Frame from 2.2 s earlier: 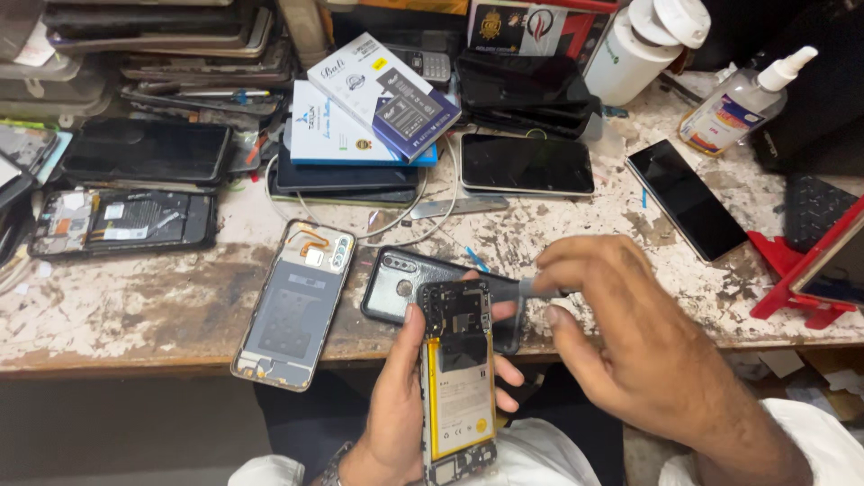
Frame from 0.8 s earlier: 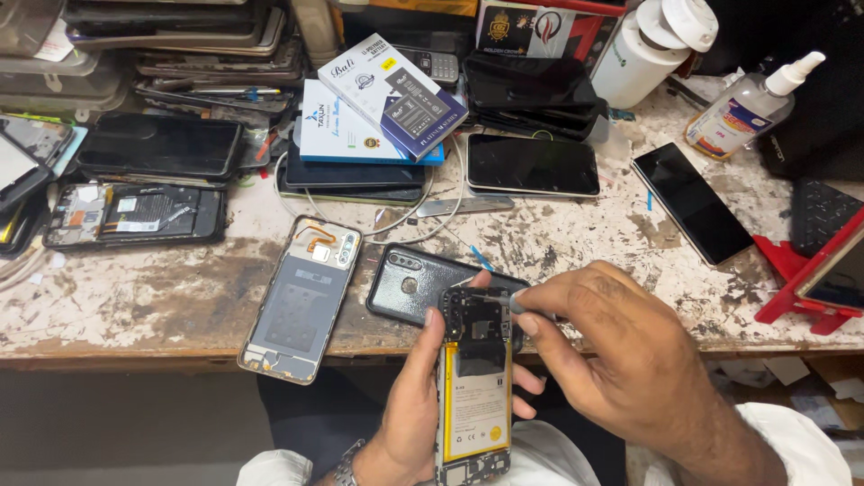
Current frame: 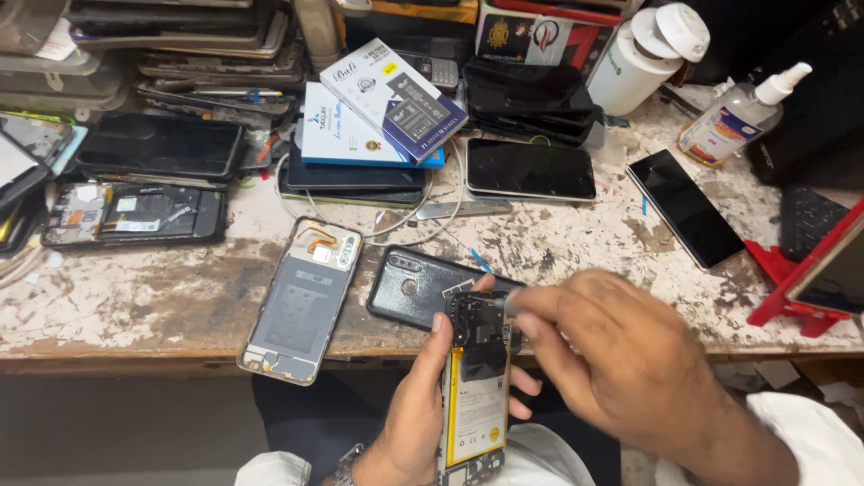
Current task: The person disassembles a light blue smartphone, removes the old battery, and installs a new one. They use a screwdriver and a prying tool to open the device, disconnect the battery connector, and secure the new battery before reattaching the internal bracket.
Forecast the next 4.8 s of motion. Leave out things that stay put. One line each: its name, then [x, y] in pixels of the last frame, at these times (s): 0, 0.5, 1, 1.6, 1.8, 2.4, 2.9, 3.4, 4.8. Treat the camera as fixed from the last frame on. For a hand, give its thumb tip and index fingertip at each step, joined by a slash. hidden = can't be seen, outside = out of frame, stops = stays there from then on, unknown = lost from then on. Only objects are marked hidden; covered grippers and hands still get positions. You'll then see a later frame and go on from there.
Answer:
small grey screwdriver: [516, 304] [530, 299] [538, 302] [559, 314] [523, 308] [519, 306] [521, 308] [530, 301] [554, 292]
left hand: [432, 316]/[494, 292] [433, 314]/[488, 281] [426, 310]/[516, 318] [438, 306]/[527, 316] [444, 311]/[499, 280] [443, 312]/[500, 284] [445, 310]/[502, 282] [446, 315]/[498, 287] [429, 302]/[521, 314]
right hand: [525, 340]/[524, 296] [520, 323]/[528, 273] [550, 334]/[548, 305] [565, 340]/[569, 314] [528, 333]/[533, 307] [519, 323]/[532, 296] [519, 324]/[530, 294] [522, 338]/[534, 277] [566, 319]/[568, 297]

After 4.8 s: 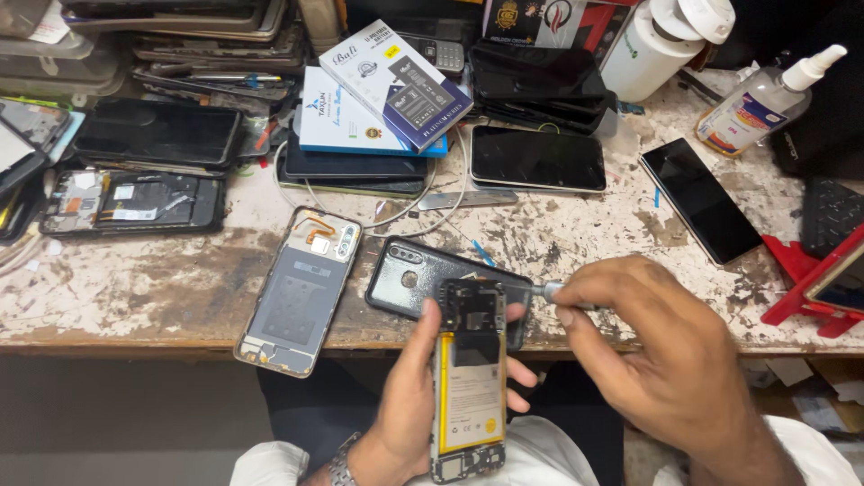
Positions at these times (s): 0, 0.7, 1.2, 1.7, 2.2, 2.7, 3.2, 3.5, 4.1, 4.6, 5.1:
small grey screwdriver: [555, 292] [570, 309] [555, 309] [510, 322] [497, 326] [495, 323] [489, 320] [491, 323] [497, 322] [527, 308] [590, 267]
left hand: [425, 298]/[521, 312] [432, 302]/[529, 307] [422, 304]/[491, 271] [424, 302]/[493, 270] [426, 305]/[493, 274] [426, 302]/[491, 268] [422, 300]/[489, 266] [424, 300]/[488, 267] [424, 302]/[489, 270] [411, 301]/[513, 311] [409, 294]/[515, 303]
right hand: [568, 321]/[570, 298] [577, 331]/[581, 308] [561, 330]/[564, 305] [527, 336]/[527, 314] [513, 347]/[515, 324] [511, 358]/[509, 309] [506, 340]/[509, 298] [506, 347]/[514, 302] [519, 346]/[517, 313] [546, 329]/[540, 305] [589, 278]/[605, 268]

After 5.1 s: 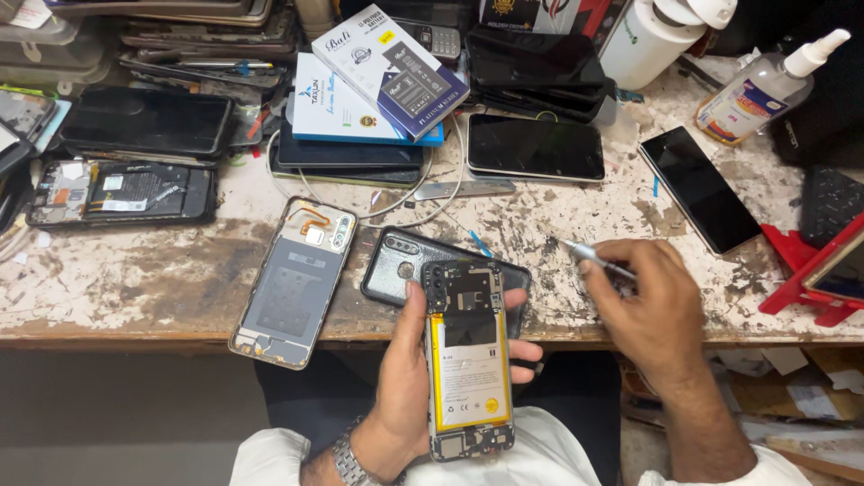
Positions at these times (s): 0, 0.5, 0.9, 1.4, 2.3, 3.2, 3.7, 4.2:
opened smartphone body: [467, 360] [474, 361] [464, 362] [466, 369] [454, 377] [459, 368] [451, 349] [438, 325]
small grey screwdriver: [589, 255] [573, 270] stops
black internal bracket: [464, 289] [465, 290] [453, 292] [454, 298] [452, 266] [460, 279] stops
yellow-edged phone battery: [470, 373] [475, 373] [467, 374] [467, 380] [456, 392] [460, 382] [455, 364] [442, 335]
left hand: [405, 284]/[513, 292] [413, 288]/[497, 301] [403, 288]/[492, 308] [409, 295]/[493, 322] [394, 306]/[496, 312] [407, 304]/[492, 319] [386, 293]/[477, 287] [359, 271]/[465, 261]
right hand: [588, 267]/[604, 257] [491, 332]/[495, 307] [481, 335]/[481, 316] [476, 330]/[479, 312] [470, 262]/[474, 246] [495, 333]/[499, 319] [492, 348]/[493, 313] [498, 402]/[484, 377]

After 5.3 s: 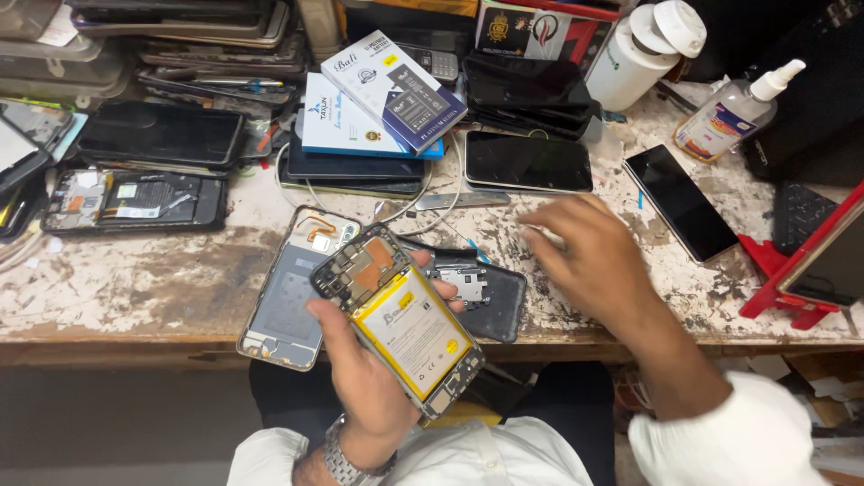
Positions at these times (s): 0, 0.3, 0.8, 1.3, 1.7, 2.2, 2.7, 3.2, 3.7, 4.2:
opened smartphone body: [400, 321] [393, 332] [392, 318] [410, 312] [410, 313] [401, 316] [405, 314] [401, 312] [384, 310] [415, 356]
yellow-edged phone battery: [412, 333] [403, 342] [403, 330] [421, 327] [421, 326] [413, 331] [417, 330] [423, 334] [444, 333] [501, 276]
flat metal prying tool: [462, 201] [462, 201] [489, 202] [502, 297] [475, 314] [464, 316] [460, 321] hidden hidden hidden
left hand: [306, 305]/[412, 255] [297, 304]/[414, 265] [300, 292]/[416, 252] [318, 290]/[435, 250] [320, 292]/[433, 253] [314, 299]/[423, 255] [317, 292]/[435, 256] [318, 293]/[430, 257] [309, 289]/[414, 246] [364, 318]/[456, 314]
right hand: [527, 237]/[526, 223] [474, 212]/[464, 193] [537, 224]/[522, 203] [536, 310]/[530, 299] [500, 320]/[507, 314] [485, 317]/[488, 325] [479, 319]/[485, 334] [479, 330]/[482, 347] [468, 357]/[474, 325] [515, 293]/[519, 275]

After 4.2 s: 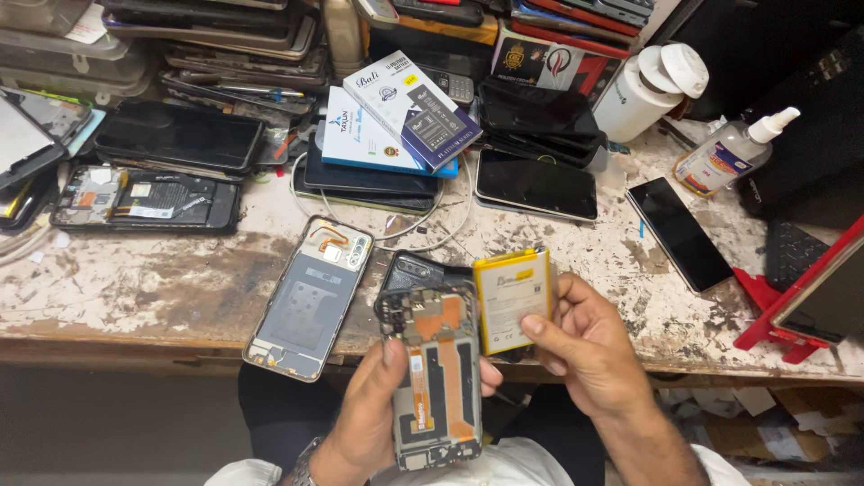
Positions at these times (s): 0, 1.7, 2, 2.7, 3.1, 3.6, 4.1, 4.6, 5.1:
opened smartphone body: [435, 377] hidden [423, 322] [413, 363] [448, 357] [452, 357] [387, 348] [298, 377] [404, 357]
flat metal prying tool: hidden hidden hidden hidden [607, 264] [600, 267] [606, 272] [632, 308] [632, 308]
left hand: [389, 337]/[474, 336] outside [7, 464]/[79, 444] [310, 321]/[444, 297] [336, 307]/[459, 297] [343, 298]/[466, 295] [271, 331]/[383, 288] [220, 337]/[331, 304] [397, 306]/[392, 256]

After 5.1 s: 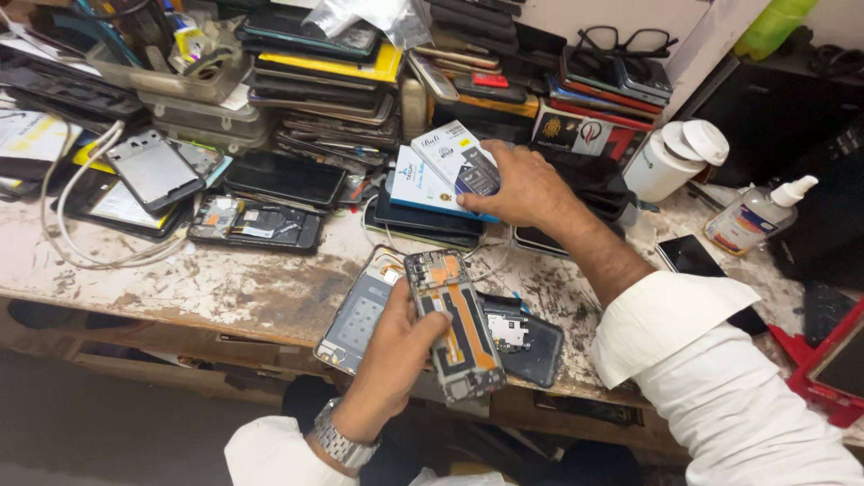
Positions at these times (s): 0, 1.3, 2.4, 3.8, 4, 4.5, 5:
opened smartphone body: [455, 327] [467, 289] stops
white and purple battery box: [459, 163] [538, 261] [440, 320] [363, 339] [339, 338] [343, 387] [376, 472]
left hand: [444, 315]/[442, 275] [464, 284]/[448, 228] [375, 403]/[306, 305] [427, 371]/[430, 294] [405, 370]/[412, 294] [390, 424]/[402, 327] [394, 482]/[413, 419]
right hand: [462, 206]/[486, 142] [552, 339]/[610, 240] [394, 339]/[386, 258] [457, 358]/[464, 295] [434, 355]/[441, 300] [434, 394]/[448, 351] outside/[439, 479]

